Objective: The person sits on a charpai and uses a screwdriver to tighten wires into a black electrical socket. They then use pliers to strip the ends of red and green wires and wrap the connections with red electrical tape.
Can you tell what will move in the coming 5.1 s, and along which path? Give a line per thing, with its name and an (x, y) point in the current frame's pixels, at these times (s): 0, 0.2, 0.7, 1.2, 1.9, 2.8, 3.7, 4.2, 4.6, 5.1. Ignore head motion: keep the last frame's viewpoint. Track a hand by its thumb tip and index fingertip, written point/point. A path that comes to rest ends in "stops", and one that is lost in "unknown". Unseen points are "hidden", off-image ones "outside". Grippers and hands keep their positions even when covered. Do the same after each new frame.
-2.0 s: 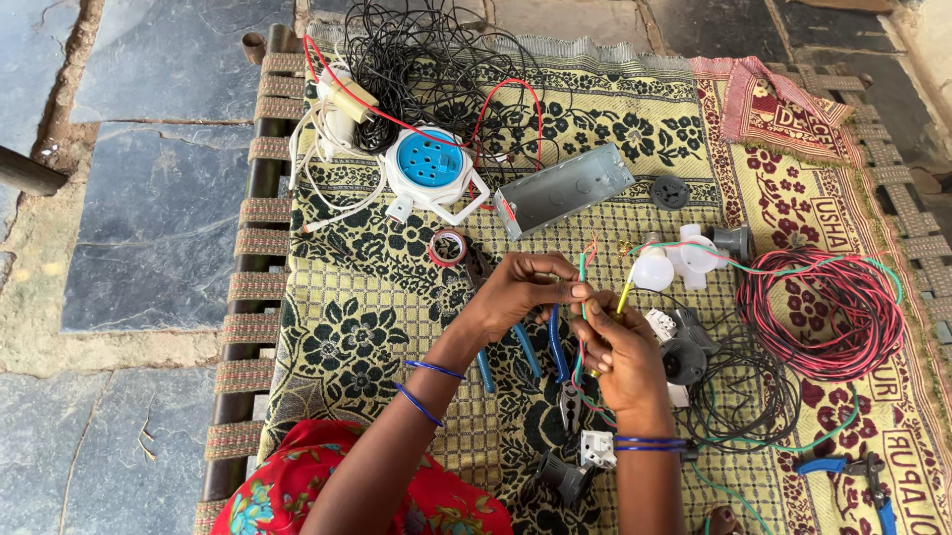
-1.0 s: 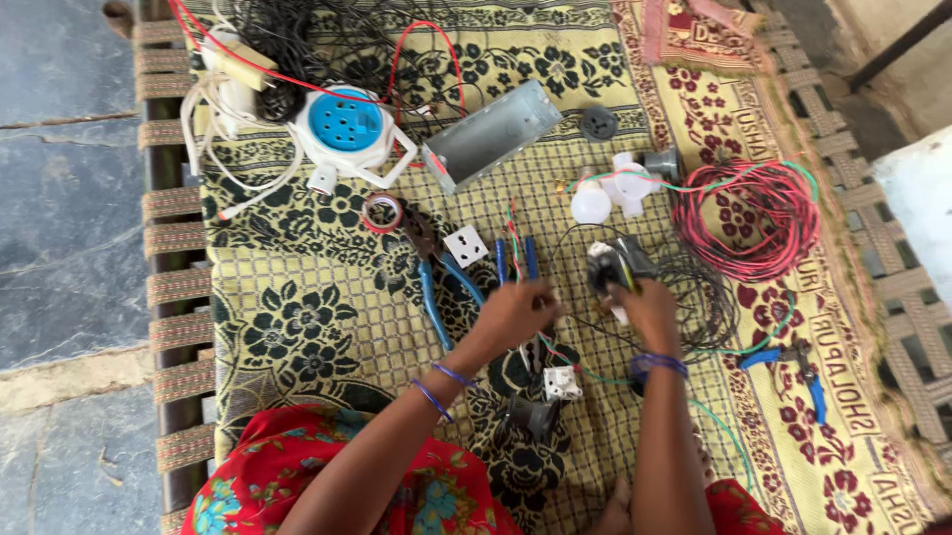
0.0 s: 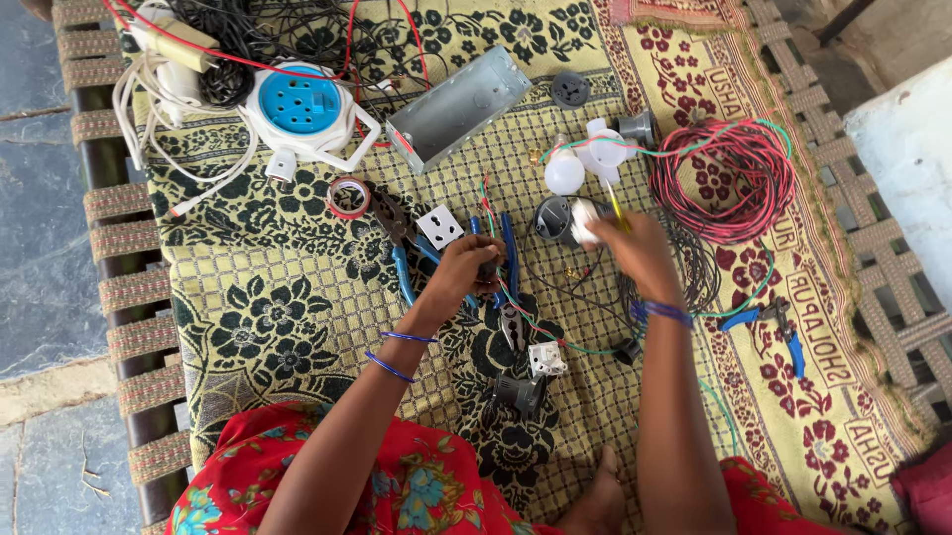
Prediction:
yellow screwdriver: (619, 213) (624, 185) (616, 251) (496, 252) (574, 194) (469, 203) (471, 232) (495, 233) (520, 225) (511, 221)
small round black socket: (488, 269) (484, 274) (462, 251) (441, 236) (389, 204) hidden (376, 208) (403, 197) (420, 209) (434, 217)
white rectangular switch: (585, 221) (524, 188) (513, 202) stops
dark grey bulb holder: (553, 220) (553, 220) (553, 220) (553, 220) (547, 221) (546, 246) (546, 246) (546, 246) (546, 246) hidden
pliers with light blue handles: (411, 256) (411, 256) (411, 256) (411, 256) (411, 256) (384, 258) (350, 272) stops
left hand: (492, 246)/(499, 252) (489, 250)/(495, 255) (472, 231)/(476, 230) (450, 218)/(452, 216) (407, 201)/(404, 211) (399, 214)/(372, 218) (371, 187)/(382, 175) (394, 179)/(403, 177) (411, 205)/(430, 190) (421, 217)/(445, 197)
right hand: (589, 223)/(591, 233) (595, 198)/(589, 193) (597, 274)/(601, 265) (499, 259)/(500, 245) (547, 201)/(561, 183) (475, 213)/(472, 197) (455, 241)/(464, 242) (467, 251)/(469, 250) (478, 240)/(479, 231) (464, 229)/(470, 216)

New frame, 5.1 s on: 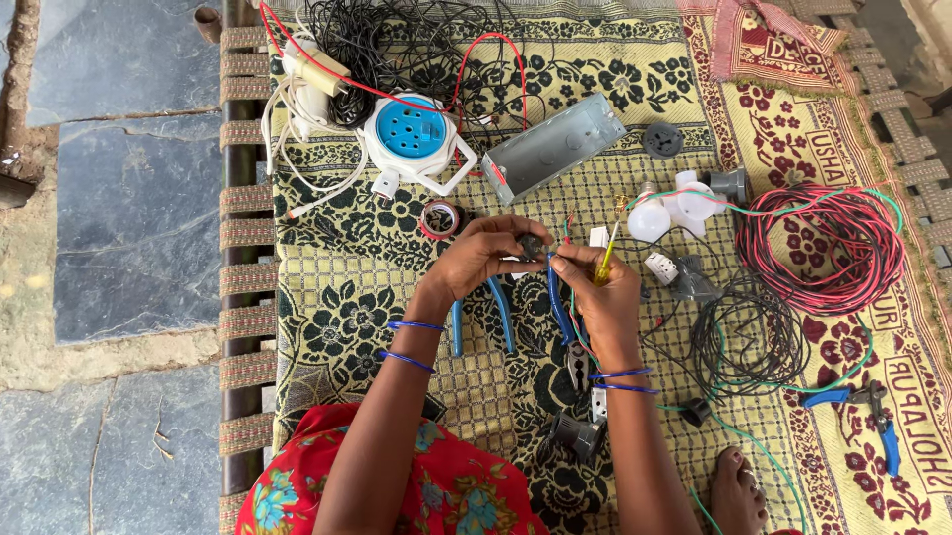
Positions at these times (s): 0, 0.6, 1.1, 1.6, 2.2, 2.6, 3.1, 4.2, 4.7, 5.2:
yellow screwdriver: (605, 260) (590, 265) (583, 262) (586, 278) (584, 281) (584, 281) (584, 285) (577, 291) stops
left hand: (517, 245)/(542, 229) (534, 253)/(554, 235) (534, 257)/(554, 235) (520, 247)/(539, 224) (521, 249)/(540, 227) (523, 249)/(543, 228) (525, 252)/(545, 232) (527, 262)/(549, 241) stops
right hand: (558, 261)/(565, 250) (553, 265)/(557, 253) (551, 263)/(561, 257) (586, 285)/(576, 262) (588, 287)/(576, 266) (585, 288)/(575, 266) (583, 279)/(577, 268) (565, 297)/(583, 284) stops

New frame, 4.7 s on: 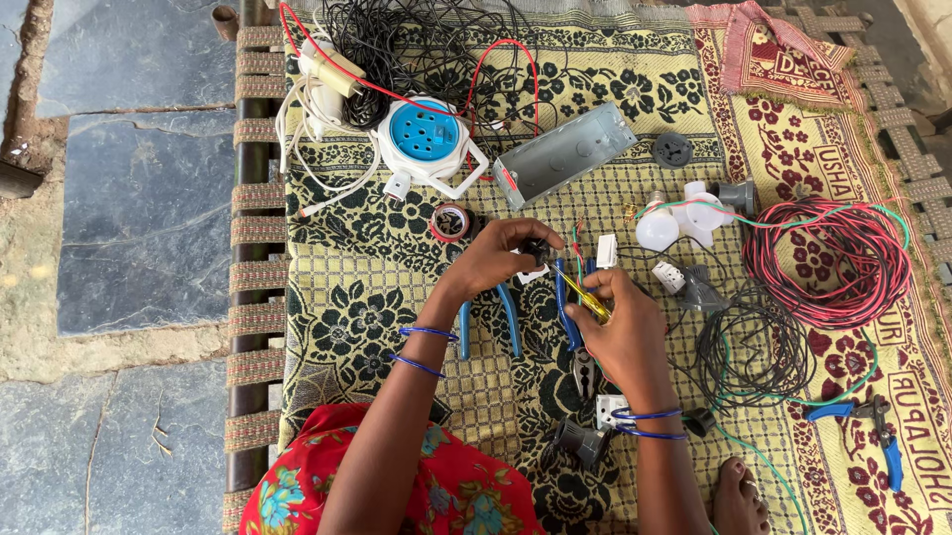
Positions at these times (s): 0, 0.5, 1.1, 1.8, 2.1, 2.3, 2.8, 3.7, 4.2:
yellow screwdriver: (585, 297) (586, 296) (585, 299) (586, 297) (586, 297) (587, 298) (574, 292) (563, 296) (599, 271)
left hand: (535, 268)/(558, 246) (537, 268)/(559, 246) (536, 268)/(560, 248) (536, 266)/(559, 248) (537, 268)/(560, 251) (539, 270)/(562, 252) (535, 266)/(557, 250) (522, 242)/(542, 224) (537, 256)/(555, 236)
right hand: (571, 305)/(588, 287) (574, 299)/(587, 288) (570, 304)/(589, 292) (575, 300)/(590, 294) (581, 296)/(588, 300) (577, 297)/(583, 297) (578, 293)/(575, 303) (550, 304)/(556, 312) (568, 269)/(570, 256)

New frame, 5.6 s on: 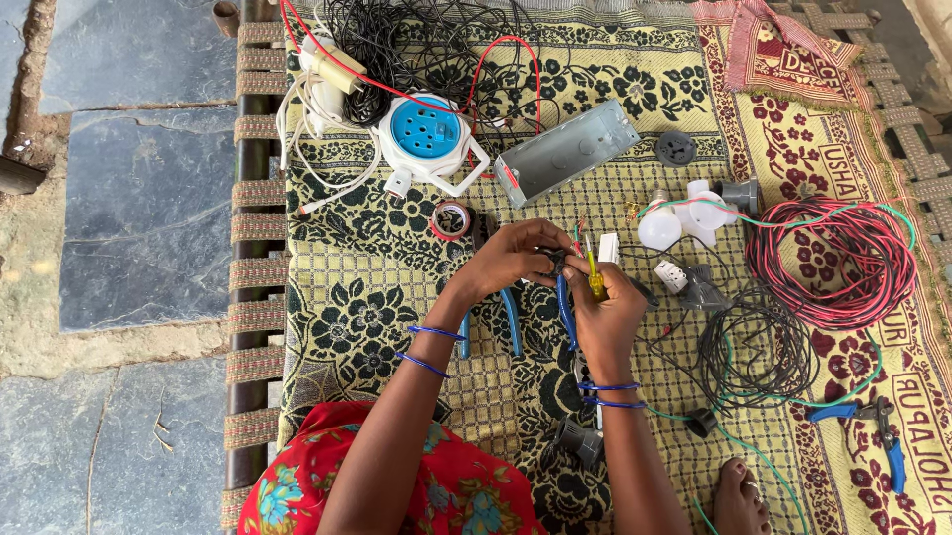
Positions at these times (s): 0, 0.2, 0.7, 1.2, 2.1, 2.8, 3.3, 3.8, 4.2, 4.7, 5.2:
yellow screwdriver: (593, 270) (594, 270) (586, 268) (593, 289) (588, 292) stops
small round black socket: (553, 262) (553, 261) (552, 259) (544, 249) (535, 249) (527, 248) (527, 247) (534, 246) stops
left hand: (550, 265)/(569, 245) (551, 265)/(570, 245) (551, 267)/(569, 246) (534, 248)/(553, 233) (536, 252)/(553, 250) (534, 257)/(546, 255) (535, 261)/(546, 255) (547, 259)/(557, 251) (542, 257)/(554, 251) (543, 264)/(559, 244) (543, 259)/(558, 237)
right hand: (568, 268)/(573, 261) (566, 268)/(572, 263) (568, 263)/(573, 281) (581, 285)/(582, 268) (579, 289)/(581, 278) (570, 298)/(585, 291) (566, 299)/(585, 283) (576, 297)/(594, 287) (583, 290)/(593, 289) stops

